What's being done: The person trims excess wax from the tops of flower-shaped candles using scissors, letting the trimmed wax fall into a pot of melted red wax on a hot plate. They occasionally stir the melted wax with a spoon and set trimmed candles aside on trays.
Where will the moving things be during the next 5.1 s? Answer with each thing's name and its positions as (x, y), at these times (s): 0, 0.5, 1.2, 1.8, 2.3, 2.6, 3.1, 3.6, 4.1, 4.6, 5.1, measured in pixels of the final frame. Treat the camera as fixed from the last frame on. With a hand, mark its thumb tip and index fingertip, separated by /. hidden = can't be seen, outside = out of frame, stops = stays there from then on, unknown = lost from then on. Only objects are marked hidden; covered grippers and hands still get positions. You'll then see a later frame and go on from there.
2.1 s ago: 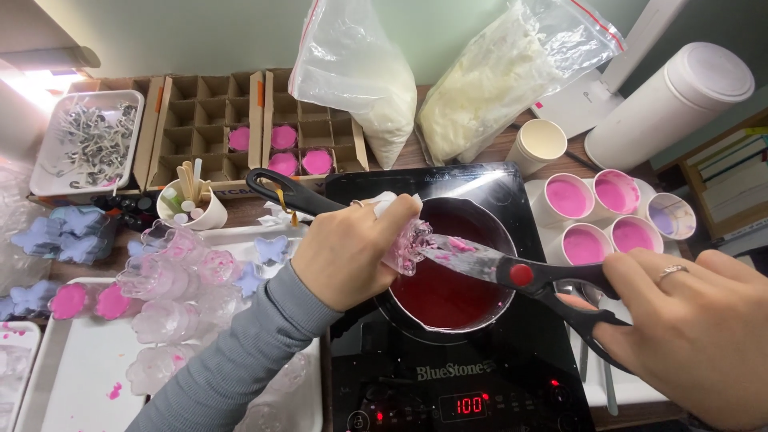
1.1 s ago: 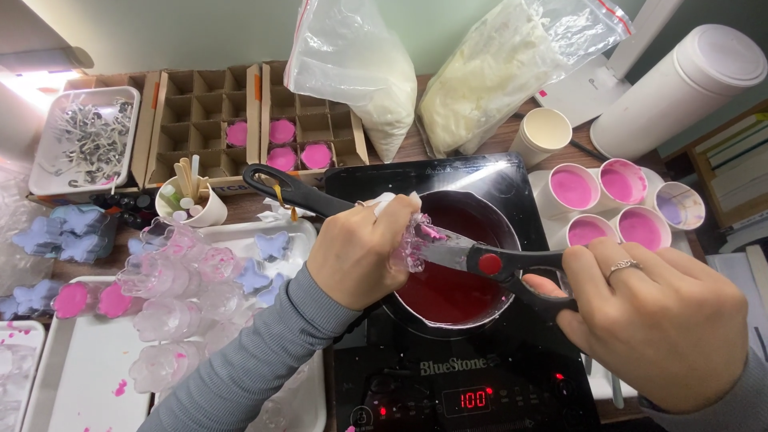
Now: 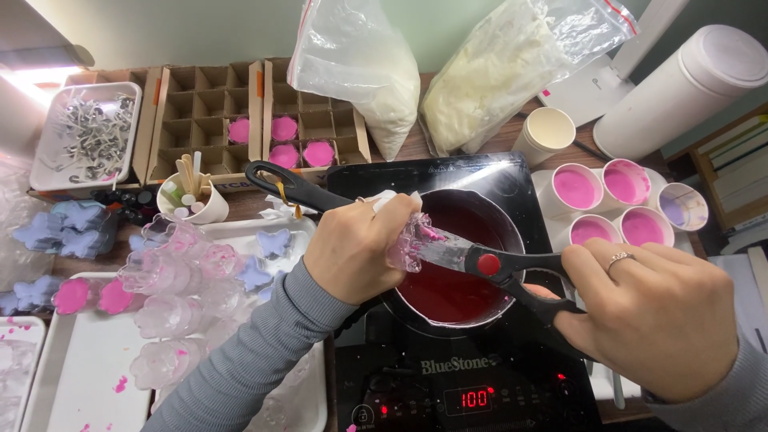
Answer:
clear flower-shaped candle cup with pink wax: (409, 242) (404, 236) (408, 244) (408, 243) (417, 239) (430, 246) (423, 238) (415, 229) (397, 246) (403, 247) (404, 248)
black-handled scissors with red pivot: (488, 264) (481, 264) (489, 260) (488, 267) (500, 263) (500, 265) (506, 275) (533, 278) (539, 292) (526, 311) (529, 309)
crumpled white tissue: (384, 199) (370, 197) (385, 199) (387, 199) (399, 189) (420, 187) (433, 187) (398, 178) (366, 187) (364, 205) (356, 210)
left hand: (406, 243)/(415, 202) (401, 230)/(404, 193) (402, 245)/(416, 208) (409, 241)/(414, 212) (403, 218)/(407, 208) (424, 214)/(419, 215) (427, 215)/(421, 216) (396, 208)/(406, 189) (408, 274)/(383, 202) (405, 261)/(404, 209) (399, 269)/(404, 212)
right hand: (540, 289)/(597, 282) (537, 295)/(589, 289) (565, 285)/(599, 280) (533, 284)/(599, 281) (546, 289)/(599, 276) (557, 296)/(598, 280) (578, 307)/(599, 284) (574, 318)/(630, 310) (572, 356)/(624, 348) (556, 358)/(581, 381) (560, 351)/(582, 381)

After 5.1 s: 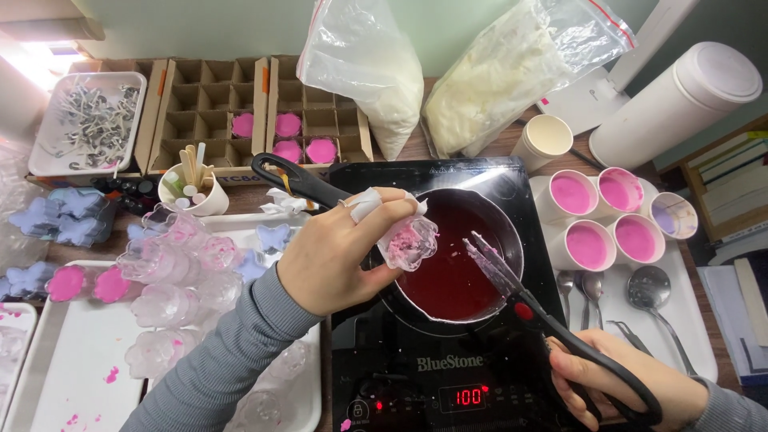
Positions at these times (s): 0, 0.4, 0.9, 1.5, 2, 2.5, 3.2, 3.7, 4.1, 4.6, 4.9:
clear flower-shaped candle cup with pink wax: (409, 241) (407, 243) (424, 320) (447, 392) (460, 397) (488, 397) (440, 347) (368, 327) (346, 326) (319, 331) (326, 328)
black-handled scissors with red pivot: (523, 310) (523, 306) (510, 300) (463, 285) (468, 291) (444, 300) (458, 291) (418, 303) (411, 291) (388, 289) (389, 289)
crumpled white tissue: (365, 203) (361, 208) (382, 273) (415, 329) (430, 328) (462, 322) (490, 319) (425, 318) (404, 314) (380, 314) (384, 313)
left hand: (403, 262)/(412, 206) (403, 275)/(404, 204) (435, 353)/(428, 275) outside/(474, 352) outside/(489, 350) outside/(513, 353) (449, 422)/(478, 338) (372, 390)/(415, 326) (339, 384)/(392, 324) (312, 382)/(369, 317) (318, 381)/(372, 324)
right hand: (552, 350)/(572, 381) (550, 344)/(573, 380) (527, 358)/(536, 389) (520, 352)/(493, 378) (551, 341)/(458, 344) unknown

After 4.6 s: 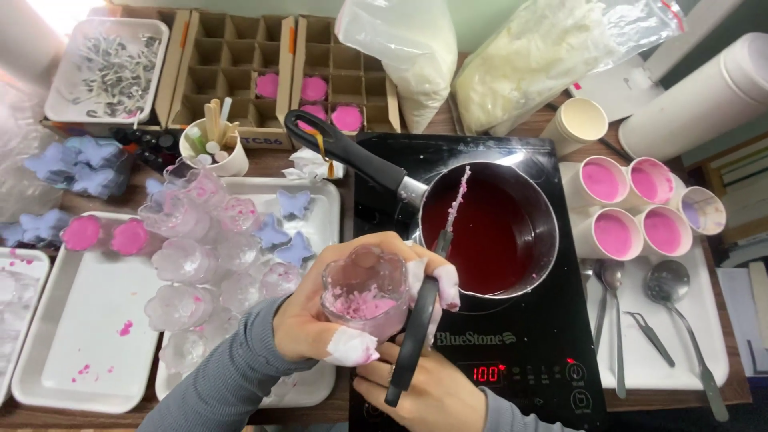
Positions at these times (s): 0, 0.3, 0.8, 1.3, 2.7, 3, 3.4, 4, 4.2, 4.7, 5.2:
clear flower-shaped candle cup with pink wax: (365, 292) (370, 290) (360, 261) (349, 248) (347, 246) (371, 253) (385, 255) (471, 346) (504, 365) (542, 394) (515, 382)
black-handled scissors with red pivot: (439, 254) (439, 255) (429, 244) (415, 230) (430, 228) (447, 231) (460, 230) (465, 232) (490, 232) (516, 236) (486, 226)
crumpled white tissue: (430, 278) (432, 279) (418, 262) (400, 244) (405, 248) (431, 254) (445, 258) (466, 268) (494, 280) (530, 300) (481, 290)
left hand: (360, 341)/(414, 282) (364, 341)/(415, 290) (350, 300)/(403, 269) (343, 294)/(397, 248) (335, 289)/(388, 250) (361, 293)/(414, 253) (377, 299)/(429, 253) (482, 403)/(500, 313) (506, 418)/(527, 323) (555, 410)/(563, 355) (523, 396)/(537, 336)
right hand: (374, 398)/(359, 382) (371, 384)/(358, 367) (330, 367)/(331, 360) (325, 354)/(327, 356) (400, 400)/(407, 391) (510, 260)/(517, 245) (508, 237)/(508, 225) (514, 301)/(477, 281) (545, 324)/(506, 286) (529, 367)/(507, 296) (559, 354)/(503, 275)

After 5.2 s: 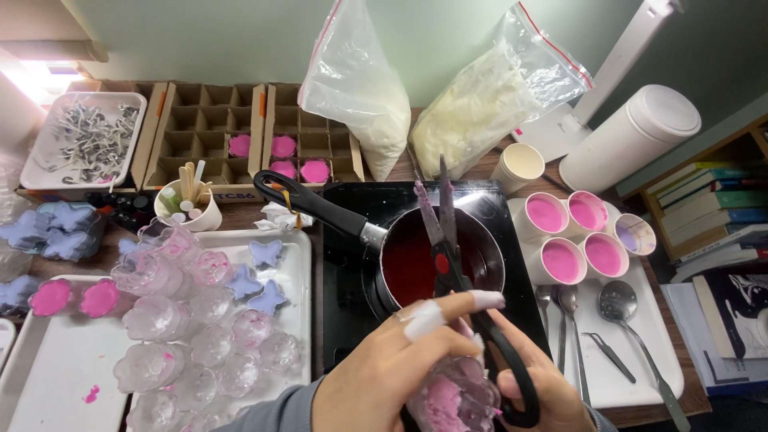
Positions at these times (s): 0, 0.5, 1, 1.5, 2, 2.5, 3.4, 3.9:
clear flower-shaped candle cup with pink wax: (456, 398) (404, 339) (477, 323) (576, 355) (583, 360) (578, 367) (576, 380) (458, 310)
black-handled scissors with red pivot: (442, 263) (457, 274) (524, 303) (613, 345) (584, 339) (592, 325) stops
crumpled white tissue: (424, 319) (371, 300) (462, 286) (565, 327) hidden hidden (565, 335) (442, 269)
small metal spoon: (562, 323) (562, 323) (562, 323) (562, 323) (562, 323) (562, 323) (561, 305) (632, 318)
left hand: (464, 411)/(471, 355) (440, 374)/(419, 305) (497, 356)/(465, 292) (586, 388)/(565, 329) (597, 390)/(574, 335) (585, 395)/(569, 340) (579, 403)/(566, 348) (474, 323)/(451, 270)
right hand: (510, 375)/(463, 307) (512, 342)/(471, 305) (559, 385)/(534, 332) (623, 412)/(625, 373) (590, 383)/(603, 361) (597, 368)/(611, 351) (543, 329)/(551, 334) (615, 341)/(623, 341)

